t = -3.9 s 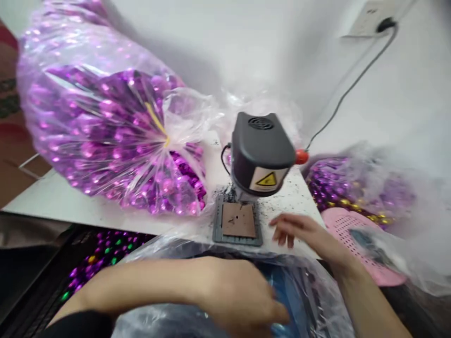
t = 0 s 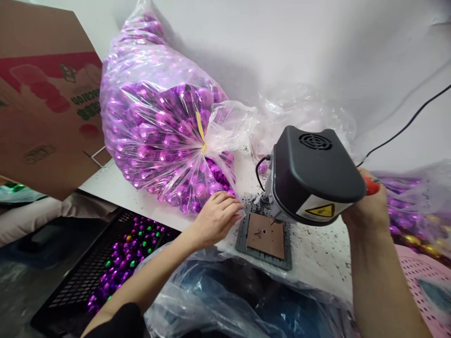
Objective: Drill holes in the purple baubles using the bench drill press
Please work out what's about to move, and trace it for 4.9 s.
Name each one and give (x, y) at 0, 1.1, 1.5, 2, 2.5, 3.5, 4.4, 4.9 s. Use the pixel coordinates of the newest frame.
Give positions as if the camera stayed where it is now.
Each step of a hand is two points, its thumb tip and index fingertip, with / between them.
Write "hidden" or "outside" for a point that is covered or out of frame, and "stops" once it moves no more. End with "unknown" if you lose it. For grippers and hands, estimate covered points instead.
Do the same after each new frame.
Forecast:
drill press lever with red knob: (370, 186) (375, 187) (375, 187) (375, 187) (375, 187) (375, 187) (364, 258) (350, 265)
purple faceted bauble: hidden (221, 191) (222, 211) (258, 254) (258, 225) (267, 228) stops
left hand: (240, 217)/(243, 213) (228, 200)/(215, 179) (227, 220)/(227, 198) (257, 251)/(262, 243) (262, 226)/(258, 218) (273, 237)/(269, 219) stops
right hand: (338, 164)/(344, 178) (262, 264)/(262, 272) (255, 273)/(256, 281) (265, 260)/(264, 249) (272, 269)/(268, 270) (417, 196)/(393, 175) (339, 239)/(337, 237) (326, 248)/(330, 241)

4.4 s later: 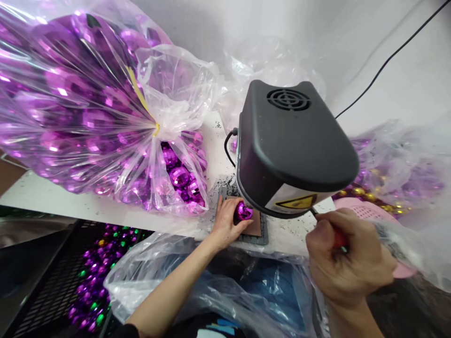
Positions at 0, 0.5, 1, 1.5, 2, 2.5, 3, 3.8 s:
drill press lever with red knob: (338, 238) (323, 244) (314, 245) (341, 233) (355, 156) stops
purple faceted bauble: (244, 212) (244, 212) (243, 212) (243, 211) (219, 275) hidden hidden hidden
purple faceted bauble: hidden hidden hidden hidden (181, 179) (183, 180) (227, 218) (243, 212)
left hand: (249, 218)/(246, 203) (251, 219)/(247, 202) (250, 219)/(247, 205) (251, 219)/(247, 202) (231, 277)/(229, 240) (188, 186)/(182, 169) (230, 221)/(228, 205) (250, 219)/(245, 201)
right hand: (313, 220)/(311, 219) (299, 229)/(304, 222) (297, 229)/(294, 225) (312, 215)/(313, 203) (331, 143)/(326, 153) (332, 142)/(329, 153) (334, 138)/(332, 154) (325, 141)/(325, 153)

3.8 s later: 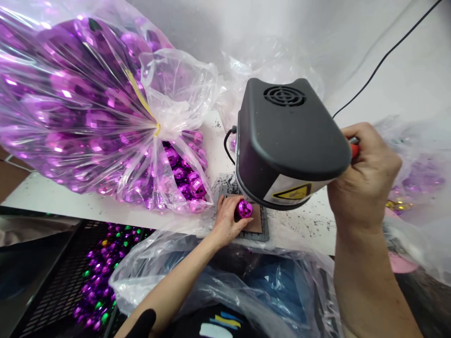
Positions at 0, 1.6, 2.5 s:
drill press lever with red knob: (353, 149) (317, 240) (365, 183)
right hand: (321, 136)/(322, 147) (294, 227)/(294, 223) (331, 177)/(323, 177)

